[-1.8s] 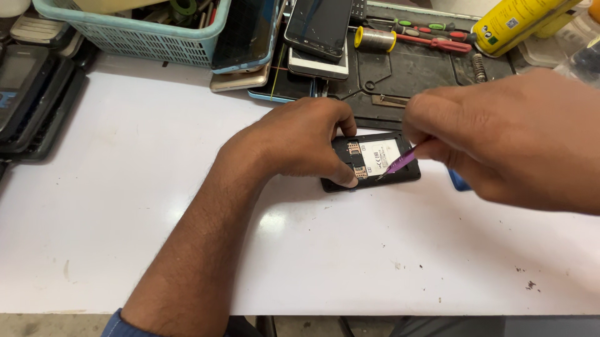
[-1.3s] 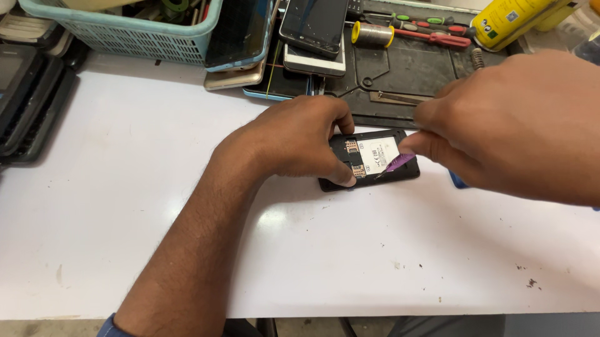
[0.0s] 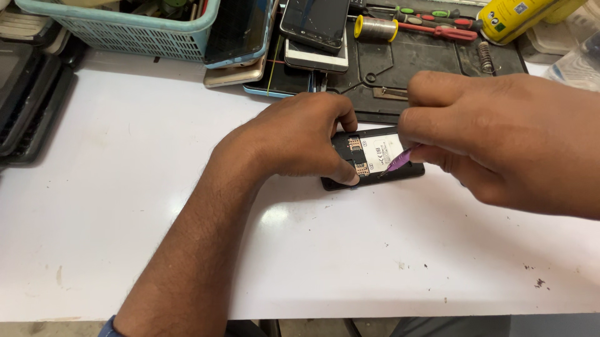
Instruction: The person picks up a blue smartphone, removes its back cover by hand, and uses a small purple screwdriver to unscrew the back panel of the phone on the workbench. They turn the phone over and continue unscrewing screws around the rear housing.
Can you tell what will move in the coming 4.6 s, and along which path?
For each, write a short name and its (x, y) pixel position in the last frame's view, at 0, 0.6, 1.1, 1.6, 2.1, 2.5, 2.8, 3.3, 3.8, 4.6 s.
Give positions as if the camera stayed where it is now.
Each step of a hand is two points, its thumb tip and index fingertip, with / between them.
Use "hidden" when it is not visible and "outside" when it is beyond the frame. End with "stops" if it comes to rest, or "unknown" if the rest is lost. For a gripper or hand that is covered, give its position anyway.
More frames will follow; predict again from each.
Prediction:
small purple screwdriver: (408, 154) (410, 157) (406, 156) (435, 80) (426, 104) (418, 104) (415, 102) (403, 93) (395, 88) (392, 85)
left hand: (347, 186)/(342, 138) (347, 187)/(341, 137) (347, 187)/(341, 138) (351, 192)/(345, 131) (352, 198)/(346, 143) (352, 198)/(348, 142) (351, 199)/(347, 143) (393, 123)/(397, 106) (387, 122)/(386, 117) (381, 121)/(372, 115)
right hand: (417, 164)/(406, 142) (421, 157)/(442, 139) (417, 170)/(408, 146) (428, 85)/(437, 77) (419, 104)/(429, 97) (408, 104)/(422, 93) (402, 103)/(416, 92) (382, 103)/(404, 99) (386, 64)/(418, 78) (362, 91)/(390, 69)

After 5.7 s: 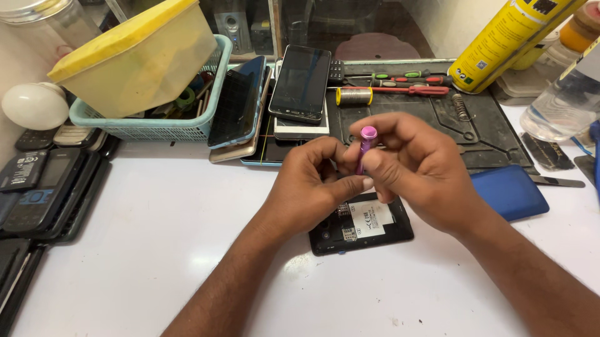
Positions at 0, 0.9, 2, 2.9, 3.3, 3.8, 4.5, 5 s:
black smartphone without back cover: (360, 225) (360, 224) (359, 225) (360, 224) (378, 213) stops
small purple screwdriver: (363, 157) (367, 156) (361, 154) (366, 153) (380, 155) (368, 188) (364, 193) (364, 193)
left hand: (371, 185)/(358, 174) (368, 184)/(362, 173) (368, 186)/(353, 174) (358, 216)/(345, 183) (351, 253)/(347, 194) (339, 225)/(343, 188) stops
right hand: (374, 157)/(361, 133) (386, 140)/(360, 137) (370, 158)/(358, 134) (379, 140)/(363, 130) (378, 147)/(386, 138) (363, 187)/(373, 168) (355, 194)/(368, 178) (352, 196)/(369, 180)

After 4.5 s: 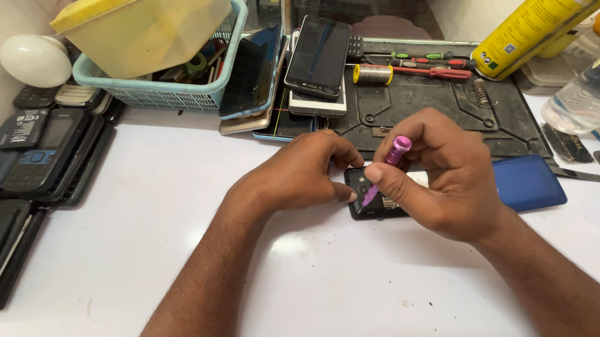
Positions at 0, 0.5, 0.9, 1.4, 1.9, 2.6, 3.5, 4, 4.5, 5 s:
small purple screwdriver: (384, 172) (384, 172) (382, 173) (384, 171) (384, 173) (383, 171) (390, 185) (394, 184) (381, 176) (379, 170)
left hand: (352, 203)/(355, 169) (354, 204)/(355, 171) (354, 204)/(355, 170) (354, 203)/(355, 167) (353, 204)/(355, 168) (373, 211)/(368, 199) (350, 197)/(346, 171) (348, 194)/(345, 170) stops
right hand: (375, 173)/(389, 157) (371, 175)/(390, 159) (370, 180)/(385, 159) (377, 176)/(384, 152) (373, 185)/(380, 165) (388, 180)/(376, 162) (389, 191)/(407, 165) (417, 178)/(412, 151) (407, 165)/(386, 156) (408, 159)/(383, 160)

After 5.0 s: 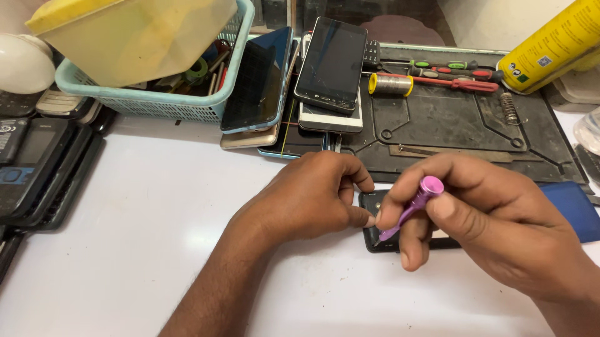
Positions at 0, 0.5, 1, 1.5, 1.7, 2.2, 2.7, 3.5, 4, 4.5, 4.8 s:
black smartphone without back cover: (416, 220) (417, 220) (418, 220) (421, 224) (426, 226) (381, 263) (336, 229) (336, 218) stops
small purple screwdriver: (407, 212) (406, 207) (413, 207) (502, 151) (518, 146) (518, 150) (501, 160) (430, 192) (424, 199) (417, 189) (419, 194)
left hand: (364, 227)/(360, 196) (365, 228)/(361, 196) (365, 228)/(361, 196) (395, 244)/(376, 192) (415, 266)/(394, 199) (351, 278)/(366, 229) (344, 266)/(318, 216) (364, 261)/(360, 184) stops
right hand: (444, 202)/(410, 198) (451, 201)/(417, 187) (415, 212)/(413, 185) (538, 112)/(518, 118) (553, 98)/(539, 113) (539, 105)/(527, 113) (527, 107)/(507, 102) (439, 166)/(434, 162) (416, 192)/(414, 184) (436, 169)/(425, 148) (431, 161)/(430, 154)

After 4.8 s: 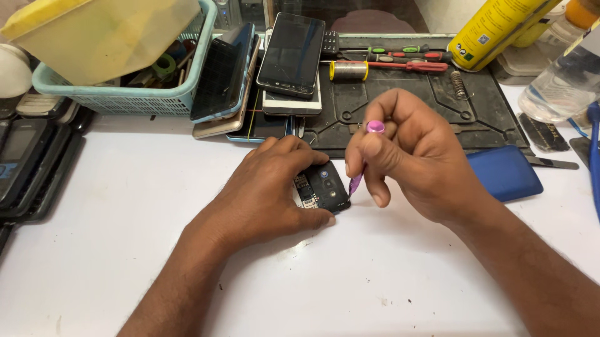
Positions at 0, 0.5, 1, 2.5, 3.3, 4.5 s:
black smartphone without back cover: (300, 194) (302, 193) (295, 195) (301, 195) (301, 196) (313, 213)
small purple screwdriver: (362, 162) (359, 159) (357, 163) (356, 161) (354, 158) (401, 119)
left hand: (326, 229)/(323, 163) (347, 195)/(346, 167) (366, 192)/(346, 182) (355, 200)/(350, 184) (357, 199)/(355, 180) (321, 246)/(290, 203)
right hand: (367, 133)/(370, 129) (388, 123)/(362, 136) (363, 147)/(363, 139) (375, 128)/(346, 136) (367, 133)/(341, 132) (410, 78)/(414, 79)

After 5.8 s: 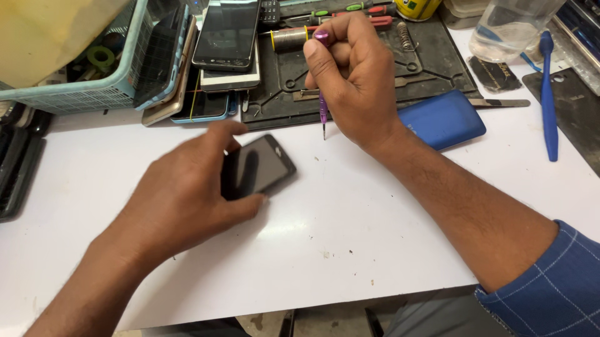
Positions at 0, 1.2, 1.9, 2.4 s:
black smartphone without back cover: (247, 174) (235, 169) (260, 160) (225, 142)
left hand: (259, 202)/(236, 129) (242, 200)/(234, 162) (271, 192)/(243, 119) (211, 129)/(230, 113)
right hand: (312, 43)/(320, 42) (311, 44)/(319, 43) (311, 47)/(319, 46) (300, 32)/(305, 34)

